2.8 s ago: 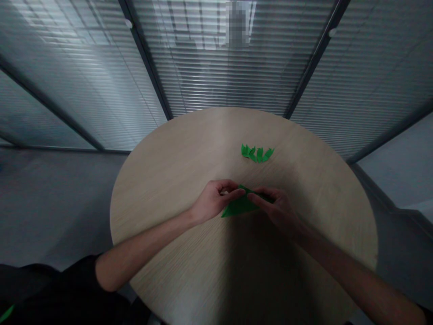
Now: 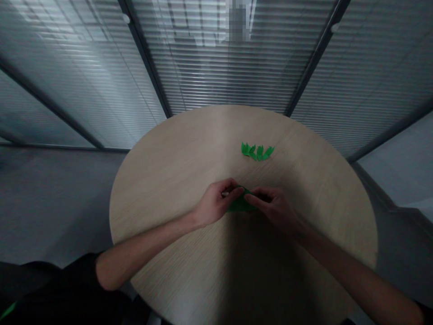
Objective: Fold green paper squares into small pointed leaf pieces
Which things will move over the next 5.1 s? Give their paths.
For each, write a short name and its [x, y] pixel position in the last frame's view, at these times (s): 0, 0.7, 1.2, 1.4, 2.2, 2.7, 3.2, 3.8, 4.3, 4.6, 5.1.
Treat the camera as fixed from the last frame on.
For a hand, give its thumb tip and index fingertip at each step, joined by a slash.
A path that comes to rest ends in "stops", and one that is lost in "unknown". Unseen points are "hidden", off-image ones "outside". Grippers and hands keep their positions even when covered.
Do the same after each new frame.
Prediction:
left hand: [245, 189]/[238, 198] [241, 197]/[240, 200] [244, 198]/[242, 201] [243, 198]/[242, 202] [236, 191]/[235, 194] [237, 191]/[236, 196] [246, 195]/[239, 203] [246, 192]/[238, 200] [246, 192]/[240, 200] [246, 191]/[242, 198] [249, 207]/[245, 206]
right hand: [244, 196]/[244, 201] [244, 214]/[245, 214] [246, 219]/[246, 217] [247, 218]/[249, 218] [257, 210]/[259, 209] [253, 197]/[249, 198] [241, 215]/[243, 216] [241, 217]/[244, 218] [243, 218]/[246, 217] [243, 217]/[245, 217] [247, 213]/[248, 215]

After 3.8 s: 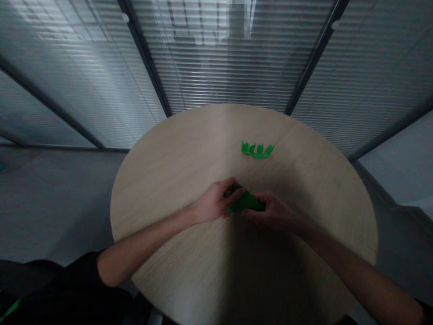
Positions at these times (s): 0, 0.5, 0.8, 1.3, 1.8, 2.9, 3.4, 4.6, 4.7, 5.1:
green folded paper sheet: [246, 200] [246, 200] [246, 200] [245, 194] [246, 195] [253, 192] [259, 188] [252, 190] [249, 191] [245, 193]
left hand: [246, 191]/[238, 198] [246, 191]/[239, 199] [246, 189]/[242, 197] [249, 205]/[245, 205] [247, 209]/[241, 211] [237, 205]/[232, 208] [228, 200]/[224, 202] [240, 201]/[235, 199] [246, 204]/[240, 200] [244, 207]/[238, 209]
right hand: [241, 215]/[244, 216] [243, 216]/[246, 216] [243, 215]/[245, 215] [247, 211]/[248, 214] [248, 211]/[248, 213] [253, 205]/[259, 208] [258, 201]/[265, 204] [251, 204]/[256, 205] [249, 206]/[253, 209] [251, 210]/[247, 208]

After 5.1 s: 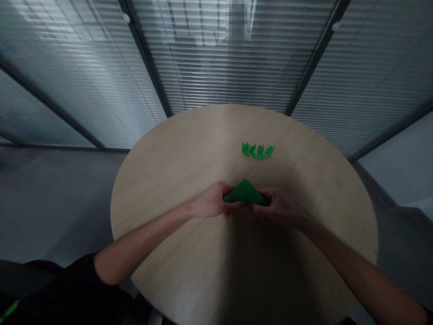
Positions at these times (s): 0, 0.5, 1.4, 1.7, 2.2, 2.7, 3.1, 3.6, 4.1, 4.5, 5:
left hand: [245, 207]/[239, 209] [239, 201]/[232, 202] [243, 202]/[242, 196] [243, 203]/[243, 196] [243, 206]/[245, 200] [242, 204]/[249, 186] [245, 205]/[250, 177] [245, 204]/[256, 190] [235, 198]/[239, 194] [231, 196]/[237, 195] [234, 198]/[240, 195]
right hand: [251, 210]/[248, 208] [263, 196]/[266, 196] [255, 183]/[251, 200] [253, 188]/[248, 202] [253, 193]/[247, 207] [251, 192]/[249, 202] [251, 194]/[253, 192] [251, 193]/[255, 194] [255, 195]/[257, 193] [254, 201]/[249, 194] [254, 201]/[246, 194]

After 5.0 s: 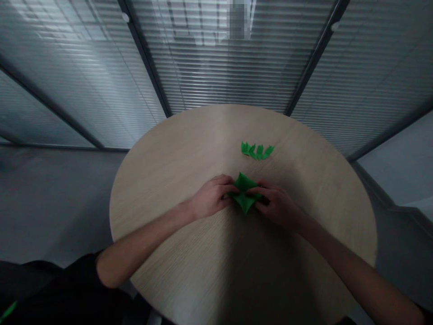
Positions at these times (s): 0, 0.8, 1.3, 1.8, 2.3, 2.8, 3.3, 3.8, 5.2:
left hand: [234, 198]/[240, 195] [246, 196]/[241, 183] [250, 203]/[245, 188] [249, 198]/[243, 192] [250, 196]/[245, 196] [247, 194]/[245, 197] [248, 192]/[245, 198] [246, 190]/[243, 200] [246, 190]/[241, 199]
right hand: [254, 201]/[245, 194] [247, 192]/[251, 190] [248, 194]/[248, 196] [248, 192]/[248, 194] [246, 194]/[248, 199] [250, 188]/[250, 201] [249, 190]/[251, 203] [248, 191]/[250, 203] [242, 200]/[245, 210]

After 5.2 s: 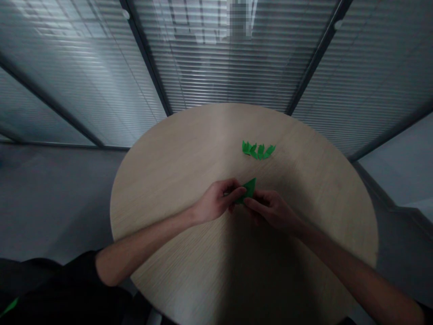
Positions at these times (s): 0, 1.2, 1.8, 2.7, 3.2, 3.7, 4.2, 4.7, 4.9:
green folded paper sheet: [247, 191] [245, 190] [249, 190] [257, 184] [256, 184] [257, 185] [255, 187] [250, 193] [247, 196]
left hand: [247, 190]/[241, 199] [246, 187]/[238, 197] [249, 192]/[242, 199] [244, 183]/[234, 193] [246, 184]/[237, 196] [247, 188]/[238, 196] [248, 193]/[240, 201] stops
right hand: [243, 200]/[246, 210] [242, 201]/[246, 211] [243, 200]/[246, 207] [251, 193]/[258, 201] [249, 191]/[255, 200] [248, 190]/[253, 202] [244, 195]/[249, 204] [241, 202]/[250, 213] [240, 205]/[250, 217]

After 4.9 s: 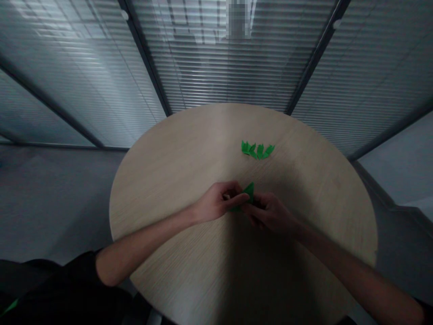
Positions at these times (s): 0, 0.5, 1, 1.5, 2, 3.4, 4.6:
green folded paper sheet: [246, 196] [239, 199] [239, 198] [236, 204] [238, 201] [243, 191] [244, 194]
left hand: [249, 197]/[243, 203] [247, 189]/[241, 196] [248, 190]/[240, 202] [248, 193]/[239, 206] [237, 171]/[233, 186] [247, 190]/[239, 199] [243, 195]/[242, 171]
right hand: [239, 205]/[249, 217] [238, 205]/[248, 219] [242, 199]/[247, 216] [241, 205]/[247, 221] [242, 201]/[249, 216] [247, 194]/[253, 206] [250, 187]/[253, 202]

